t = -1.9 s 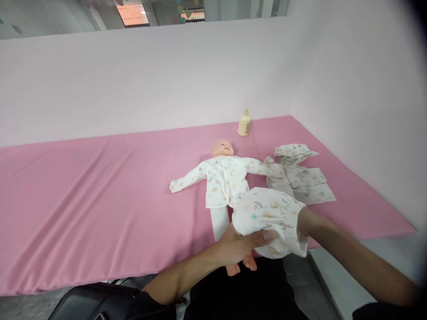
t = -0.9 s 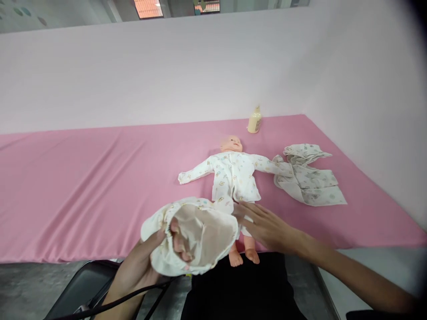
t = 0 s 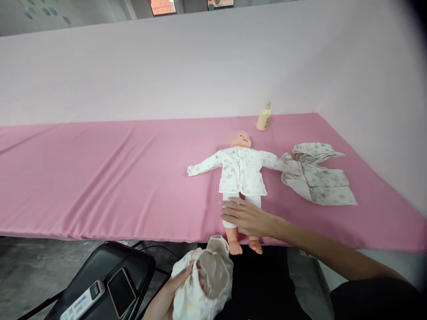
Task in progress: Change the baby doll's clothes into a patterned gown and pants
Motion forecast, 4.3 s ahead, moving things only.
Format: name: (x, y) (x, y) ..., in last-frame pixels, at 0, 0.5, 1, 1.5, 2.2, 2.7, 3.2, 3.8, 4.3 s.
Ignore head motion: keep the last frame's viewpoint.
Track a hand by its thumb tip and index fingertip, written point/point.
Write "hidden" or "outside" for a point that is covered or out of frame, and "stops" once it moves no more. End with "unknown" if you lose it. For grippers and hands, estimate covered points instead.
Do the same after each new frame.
white patterned baby pants: (204, 283) (227, 272) (231, 253) (226, 246) (225, 242) (228, 241) (229, 231) (237, 238) (232, 231)
left hand: (197, 267)/(201, 262) (212, 246)/(227, 238) (218, 232)/(229, 223) (221, 227)/(233, 223) (218, 229)/(230, 222) (213, 230)/(225, 218) (215, 248)/(221, 242) (237, 221)/(239, 220) (233, 215)/(236, 213)
right hand: (235, 224)/(221, 221) (232, 221)/(217, 218) (244, 227)/(230, 217) (234, 269)/(225, 234) (243, 258)/(224, 235) (241, 233)/(229, 222) (241, 216)/(230, 207) (249, 223)/(247, 214) (253, 258)/(254, 245)

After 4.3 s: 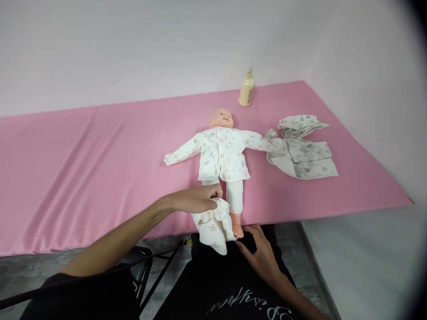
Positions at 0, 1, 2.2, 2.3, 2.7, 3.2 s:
white patterned baby pants: (214, 224) (218, 227) (223, 225) stops
left hand: (214, 207)/(218, 204) (232, 211)/(231, 214) (231, 207)/(238, 201) (232, 202)/(236, 197) (229, 197)/(234, 194) (229, 201)/(235, 201)
right hand: (240, 242)/(240, 229) (237, 262)/(237, 268) (241, 256)/(240, 256) (246, 252)/(246, 254) (246, 263)/(243, 263) (257, 242)/(250, 236)

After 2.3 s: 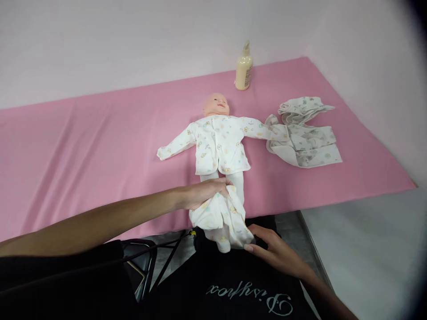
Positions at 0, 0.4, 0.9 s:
right hand: (247, 246)/(248, 247) (247, 255)/(244, 255) (258, 236)/(251, 229)

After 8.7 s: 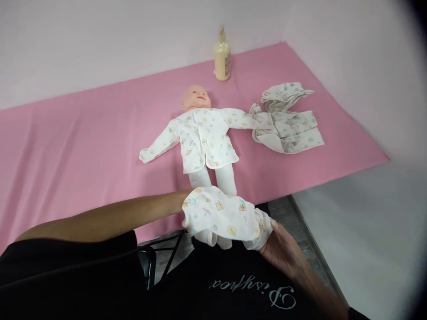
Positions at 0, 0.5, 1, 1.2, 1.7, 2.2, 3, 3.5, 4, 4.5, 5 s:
white patterned baby pants: (225, 218) (227, 221) (228, 216) (225, 217) (229, 224) (228, 223) (234, 222) (231, 222) (226, 221) (223, 226) (228, 228)
right hand: (267, 219)/(255, 214) (258, 220)/(249, 202) (255, 227)/(248, 199) (253, 221)/(246, 197) (244, 226)/(238, 202) (242, 216)/(233, 199) (249, 221)/(245, 203) (245, 215)/(233, 201) (234, 210)/(228, 195) (235, 218)/(229, 198) (239, 229)/(233, 206)

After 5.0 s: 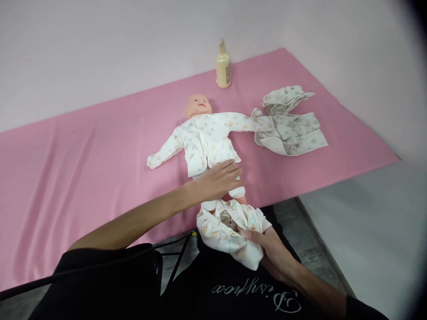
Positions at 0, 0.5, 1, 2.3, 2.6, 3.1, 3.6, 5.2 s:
white patterned baby pants: (232, 230) (239, 228) (245, 220) (250, 208) (253, 208) (249, 207) (247, 205) (241, 201)
left hand: (229, 182)/(242, 183) (228, 174)/(244, 171) (229, 186)/(241, 178) (241, 193)/(240, 186) (261, 213)/(251, 196) (238, 194)/(239, 183) (250, 202)/(241, 177) (241, 190)/(241, 172)
right hand: (243, 230)/(237, 208) (248, 232)/(242, 219) (264, 208)/(257, 195) (264, 204)/(261, 187) (264, 203)/(259, 187) (268, 202)/(257, 188) (267, 203)/(257, 189) (267, 205)/(254, 195)

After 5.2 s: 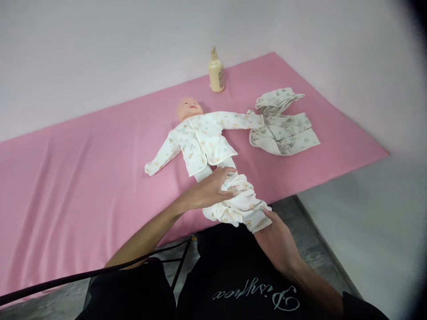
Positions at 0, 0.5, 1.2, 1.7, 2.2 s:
left hand: (237, 192)/(237, 173) (233, 208)/(244, 184) (227, 197)/(233, 183) (222, 192)/(230, 179) (219, 197)/(227, 183)

